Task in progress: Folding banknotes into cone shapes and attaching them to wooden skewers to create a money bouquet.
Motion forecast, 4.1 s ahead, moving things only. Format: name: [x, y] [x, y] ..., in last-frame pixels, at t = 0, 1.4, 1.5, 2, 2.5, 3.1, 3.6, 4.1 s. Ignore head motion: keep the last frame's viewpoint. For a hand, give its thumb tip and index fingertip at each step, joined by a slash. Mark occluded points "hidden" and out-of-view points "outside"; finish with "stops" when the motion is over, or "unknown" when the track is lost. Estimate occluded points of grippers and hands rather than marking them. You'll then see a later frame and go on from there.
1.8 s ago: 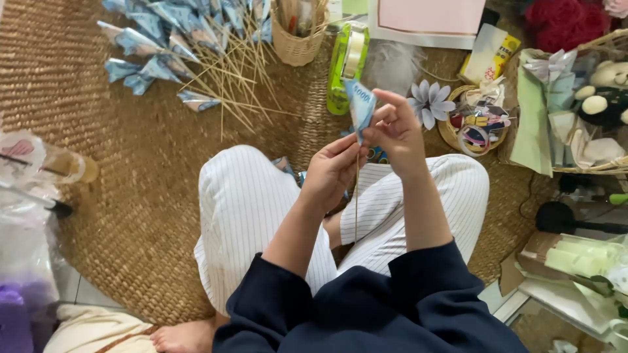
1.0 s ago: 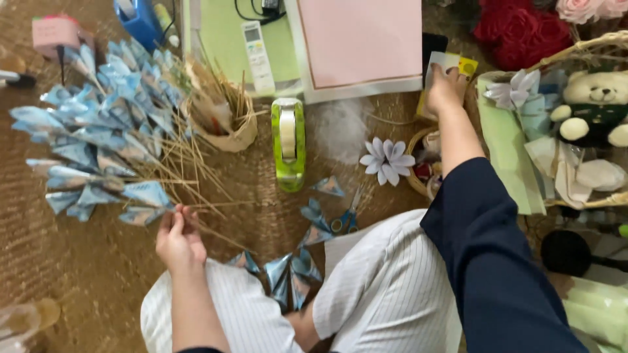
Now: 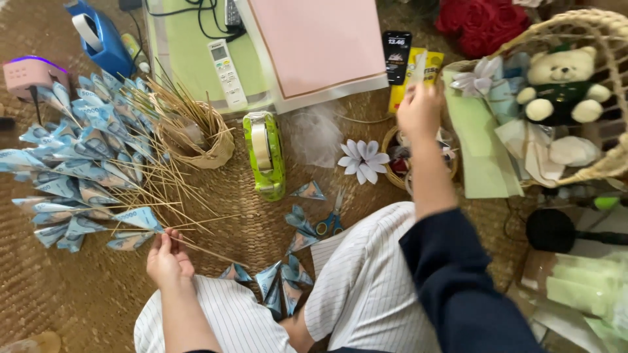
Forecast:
blue banknote cone on a wooden skewer: [143, 220] [146, 267] stops
folded blue banknote cone: hidden [278, 227] [272, 226] [171, 225] [136, 226] stops
left hand: [164, 235]/[161, 233] [288, 244]/[283, 220] [286, 240]/[288, 225] [184, 231]/[193, 237] [150, 243]/[154, 232] [153, 241]/[155, 231] stops
right hand: [412, 96]/[412, 94] [279, 235]/[274, 228] [274, 238]/[267, 230] [168, 117]/[169, 112] [115, 103]/[129, 94] [151, 92]/[141, 88] [151, 86]/[158, 85] [132, 75]/[138, 78]

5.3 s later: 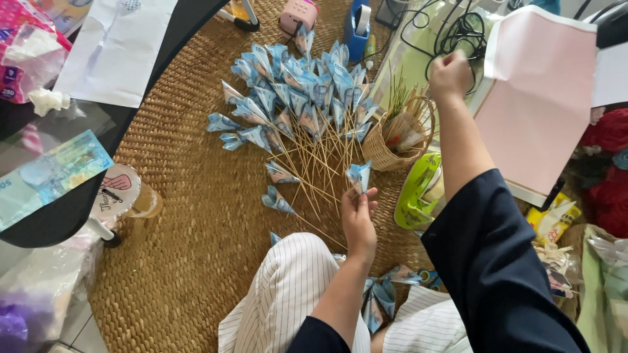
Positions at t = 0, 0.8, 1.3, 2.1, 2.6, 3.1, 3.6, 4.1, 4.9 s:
folded blue banknote cone: [359, 176] [406, 186] [501, 267] [499, 264] [473, 243] [462, 237] [472, 243] [462, 239] [352, 180]
thin wooden skewer: hidden [485, 337] outside outside [457, 342] [451, 337] [453, 333] [446, 324] [373, 250]
left hand: [362, 197]/[365, 188] [407, 222]/[402, 208] [493, 316]/[494, 295] [482, 313]/[477, 277] [460, 287]/[455, 257] [449, 275]/[447, 254] [457, 281]/[452, 255] [451, 282]/[443, 255] [362, 217]/[353, 200]
right hand: [440, 59]/[439, 66] [504, 294]/[505, 261] outside/[514, 351] [490, 342]/[488, 332] [472, 310]/[470, 303] [461, 303]/[463, 298] [462, 308]/[466, 302] [444, 297]/[454, 289] [421, 199]/[423, 206]

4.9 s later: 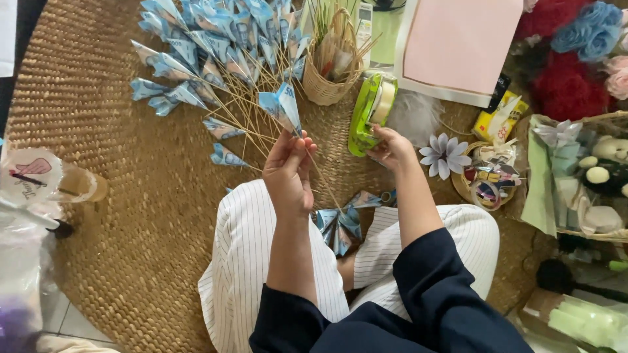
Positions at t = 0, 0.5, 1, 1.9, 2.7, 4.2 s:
folded blue banknote cone: [282, 106] [286, 108] [315, 111] [379, 140] [390, 143] [392, 141]
thin wooden skewer: [319, 172] [325, 176] [337, 186] hidden hidden [374, 220]
left hand: [301, 142]/[289, 128] [304, 144]/[293, 129] [326, 149]/[314, 131] [379, 177]/[361, 152] stops
right hand: [369, 120]/[373, 127] [367, 141]/[368, 150] [364, 165]/[358, 158] [389, 180]/[388, 123] [378, 183]/[434, 112] [385, 180]/[436, 118]

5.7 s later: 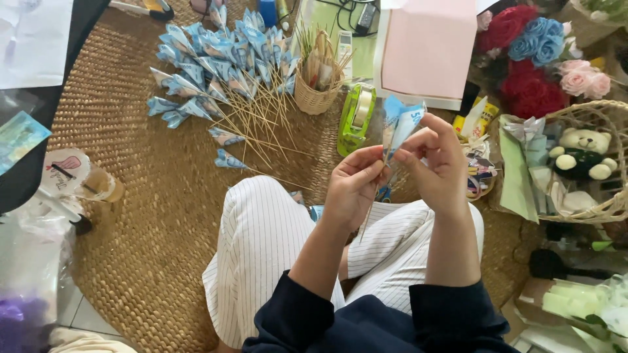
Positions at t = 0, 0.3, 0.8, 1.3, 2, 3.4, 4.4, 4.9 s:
folded blue banknote cone: [400, 123] [415, 130] [451, 146] [435, 143] [369, 131] [260, 86] [184, 141] [184, 141]
thin wooden skewer: [374, 201] [387, 211] [400, 212] [392, 184] [358, 193] [300, 157] [243, 133] [243, 133]
folded blue banknote cone: hidden hidden hidden hidden hidden hidden [361, 189] [296, 135]
left hand: [381, 162]/[382, 146] [399, 174]/[399, 157] [419, 190]/[419, 172] [406, 168]/[406, 157] [374, 156]/[376, 144] [310, 122]/[311, 118] [354, 200]/[354, 175] [311, 141]/[306, 145]
right hand: [396, 152]/[421, 114] [410, 161]/[447, 120] [434, 178]/[475, 141] [410, 165]/[412, 153] [368, 146]/[367, 144] [358, 174]/[352, 155] [373, 198]/[373, 190] [356, 55]/[359, 53]

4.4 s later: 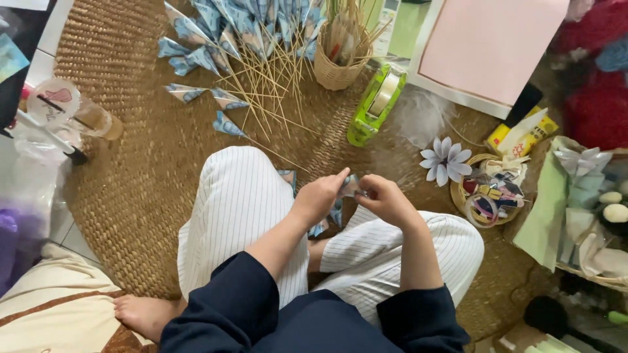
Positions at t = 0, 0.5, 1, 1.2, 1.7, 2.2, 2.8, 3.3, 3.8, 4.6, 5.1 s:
folded blue banknote cone: [349, 186] [295, 111] [301, 109] [304, 109] stops
left hand: [340, 195]/[347, 169] [310, 121]/[304, 124] [311, 117]/[309, 122] [312, 117]/[311, 123] [312, 118]/[311, 124] [309, 116]/[309, 120] [310, 118]/[310, 122] [310, 116]/[311, 122] [310, 120]/[310, 123] [314, 121]/[313, 128] [315, 121]/[313, 127]
right hand: [357, 200]/[360, 191] [379, 31]/[384, 28] outside outside outside outside outside outside outside outside outside

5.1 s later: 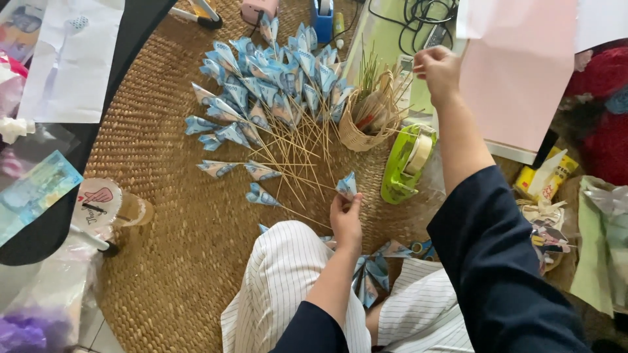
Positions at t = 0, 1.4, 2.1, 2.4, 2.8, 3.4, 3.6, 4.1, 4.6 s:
folded blue banknote cone: [346, 185] [323, 191] [343, 206] [377, 213] [376, 215] [386, 208] [388, 209] [376, 201] [367, 191]
thin wooden skewer: [404, 90] [420, 281] [426, 263] [399, 266] [396, 260] [394, 258] [394, 258] [388, 271] [381, 259]
left hand: [358, 194]/[355, 198] [344, 202]/[331, 198] [361, 225]/[336, 204] [390, 242]/[368, 211] [389, 245]/[364, 208] [392, 246]/[372, 211] [394, 246]/[372, 210] [382, 236]/[360, 202] [375, 223]/[355, 193]
right hand: [420, 54]/[414, 59] [424, 287]/[425, 285] [432, 308]/[426, 303] [414, 303]/[404, 299] [408, 298]/[401, 294] [402, 294]/[397, 291] [400, 292]/[395, 288] [415, 250]/[406, 246] [404, 175]/[401, 178]

